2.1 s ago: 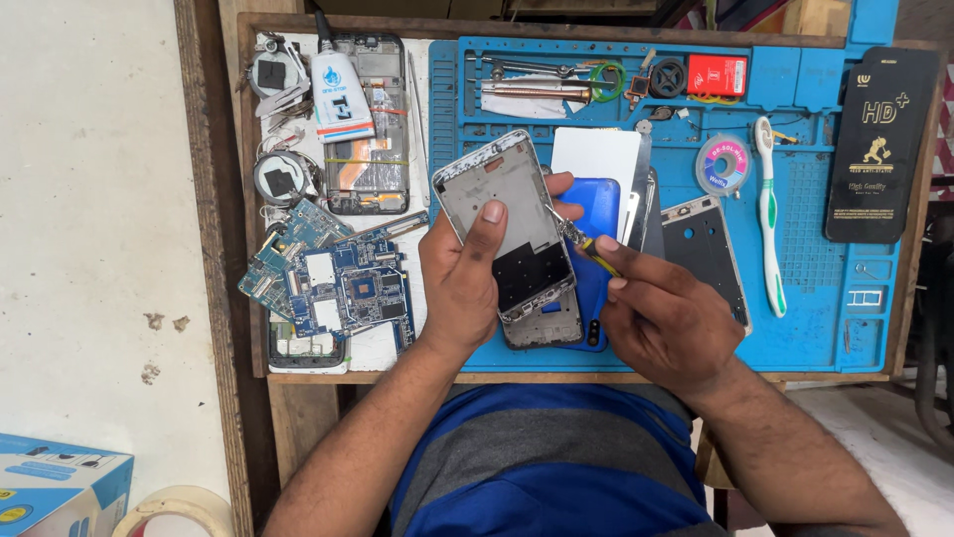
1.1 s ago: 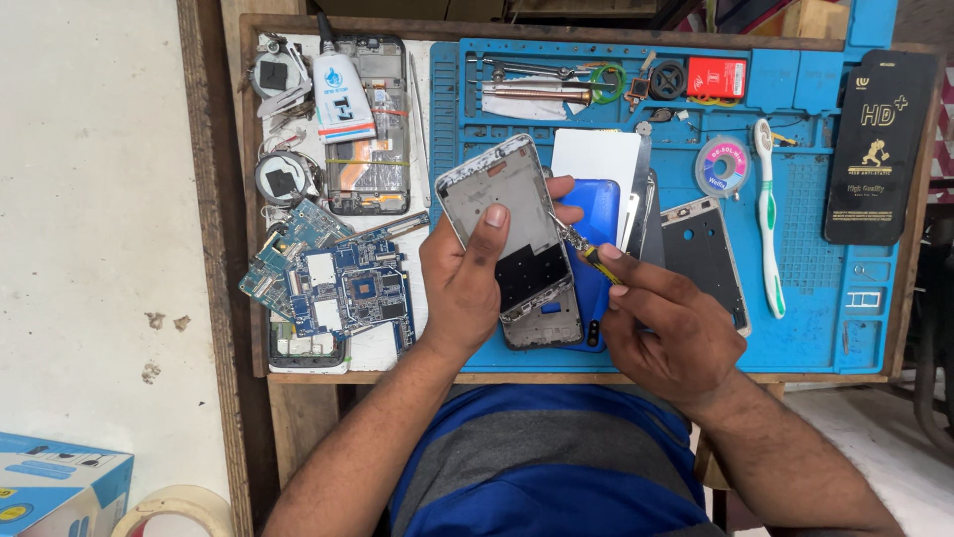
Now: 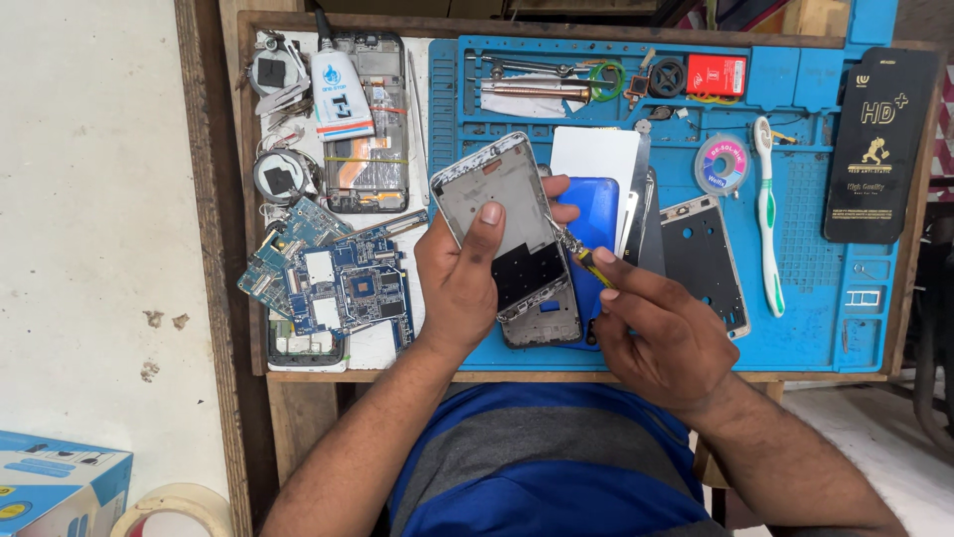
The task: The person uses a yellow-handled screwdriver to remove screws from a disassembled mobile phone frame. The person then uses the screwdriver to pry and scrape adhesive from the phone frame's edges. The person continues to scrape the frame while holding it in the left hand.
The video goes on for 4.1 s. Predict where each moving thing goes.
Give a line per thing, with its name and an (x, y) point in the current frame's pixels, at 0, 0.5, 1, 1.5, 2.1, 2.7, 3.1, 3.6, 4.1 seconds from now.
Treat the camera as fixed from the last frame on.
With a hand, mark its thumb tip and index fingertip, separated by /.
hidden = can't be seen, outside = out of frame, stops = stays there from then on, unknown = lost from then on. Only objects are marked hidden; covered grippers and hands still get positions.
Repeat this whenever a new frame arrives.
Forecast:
right hand: (607, 293)/(620, 295) (604, 291)/(614, 291) (607, 290)/(617, 289) (607, 284)/(615, 286) (609, 278)/(618, 279) (605, 283)/(614, 282) stops

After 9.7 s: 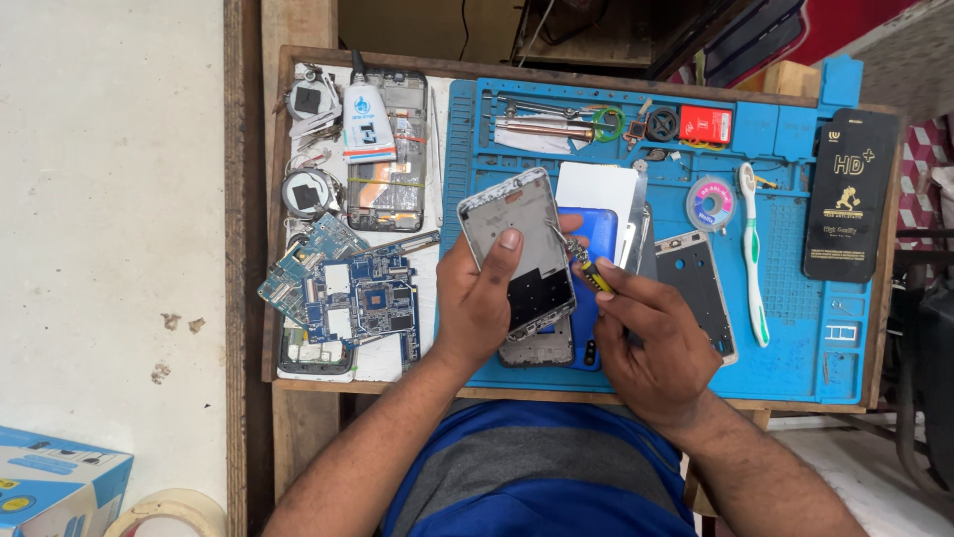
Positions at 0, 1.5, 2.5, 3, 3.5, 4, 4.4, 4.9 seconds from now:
silver phone frame with white rim and black patch: (517, 252) (535, 264) (513, 253) (512, 252) (511, 251) (511, 245) (513, 249) (515, 255)
left hand: (512, 230)/(542, 203) (534, 242)/(559, 226) (510, 231)/(543, 202) (504, 233)/(544, 209) (501, 229)/(535, 206) (503, 227)/(535, 194) (505, 230)/(542, 201) (508, 230)/(542, 203)

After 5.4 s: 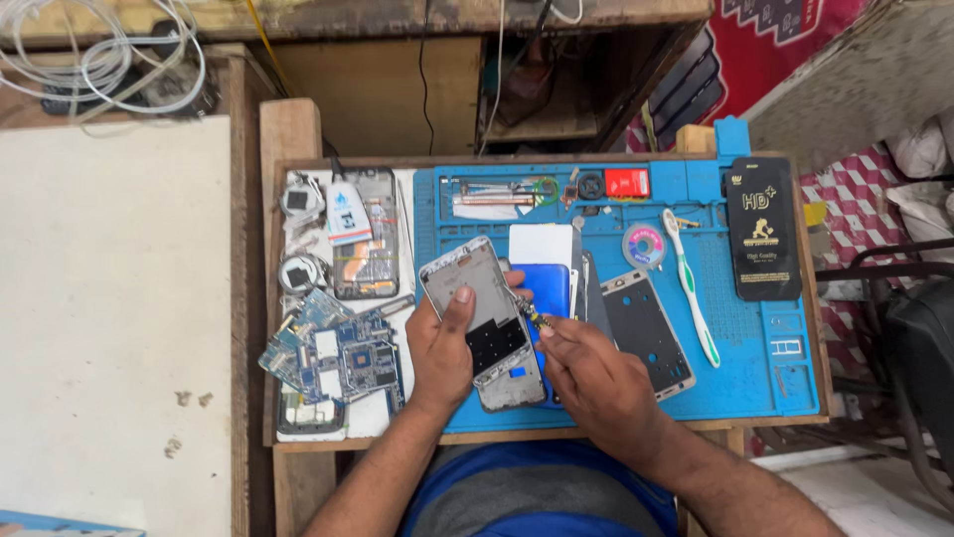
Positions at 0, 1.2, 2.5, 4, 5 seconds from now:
silver phone frame with white rim and black patch: (475, 310) (473, 315) (488, 316) (519, 333) (503, 322)
yellow-handled screwdriver: (552, 333) (598, 325) (582, 368) (582, 362) (586, 371)
left hand: (463, 287)/(489, 263) (457, 288)/(489, 269) (486, 308)/(515, 285) (515, 322)/(537, 317) (502, 314)/(534, 298)
right hand: (542, 352)/(546, 336) (610, 329)/(591, 307) (560, 350)/(560, 337) (561, 340)/(564, 323) (567, 350)/(565, 334)

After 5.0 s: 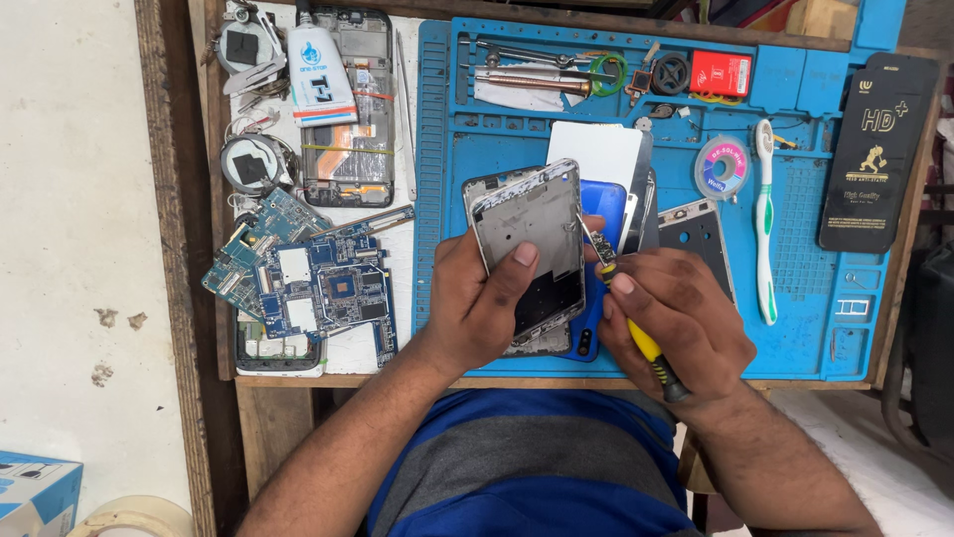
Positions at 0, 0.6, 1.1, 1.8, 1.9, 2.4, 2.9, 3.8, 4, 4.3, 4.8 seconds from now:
silver phone frame with white rim and black patch: (531, 251) (532, 258) (524, 254) (537, 259) (539, 261) (552, 230) (540, 203) (551, 186) (548, 173) stops
yellow-handled screwdriver: (634, 328) (676, 294) (661, 316) (660, 302) (672, 303) (694, 300) (702, 296) (707, 298) (706, 299) (703, 305) (730, 299)
left hand: (534, 243)/(574, 219) (533, 243)/(573, 228) (524, 242)/(564, 207) (538, 245)/(575, 234) (537, 257)/(574, 216) (486, 264)/(550, 169) (510, 269)/(560, 229) (532, 271)/(560, 194) (519, 248)/(558, 192) (516, 227)/(542, 178) (525, 224)/(540, 162)
right hand: (607, 292)/(617, 280) (644, 275)/(649, 257) (632, 290)/(639, 278) (597, 301)/(634, 265) (612, 318)/(645, 269) (637, 314)/(667, 266) (649, 318)/(674, 260) (658, 288)/(685, 264) (659, 288)/(682, 262) (658, 286)/(680, 270) (693, 258)/(710, 251)

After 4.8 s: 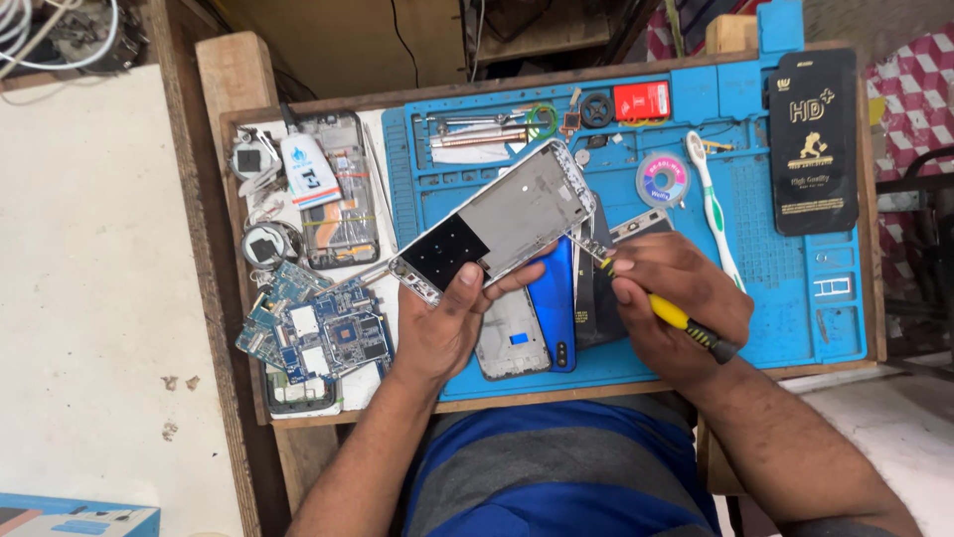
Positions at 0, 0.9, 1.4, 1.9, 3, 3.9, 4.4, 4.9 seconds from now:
silver phone frame with white rim and black patch: (493, 224) (497, 225) (500, 226) (499, 220) (496, 221) (512, 239) stops
yellow-handled screwdriver: (653, 301) (661, 287) (666, 280) (666, 274) (685, 231) (640, 216) stops
left hand: (472, 265)/(484, 215) (479, 260)/(493, 217) (479, 263)/(485, 214) (478, 253)/(489, 211) (447, 230)/(478, 232) (457, 232)/(469, 226) stops
right hand: (618, 272)/(625, 263) (623, 258)/(627, 253) (631, 253)/(627, 248) (626, 246)/(622, 246) (639, 227)/(637, 187) (602, 212)/(589, 186) (595, 210)/(589, 187) (591, 208)/(588, 187)

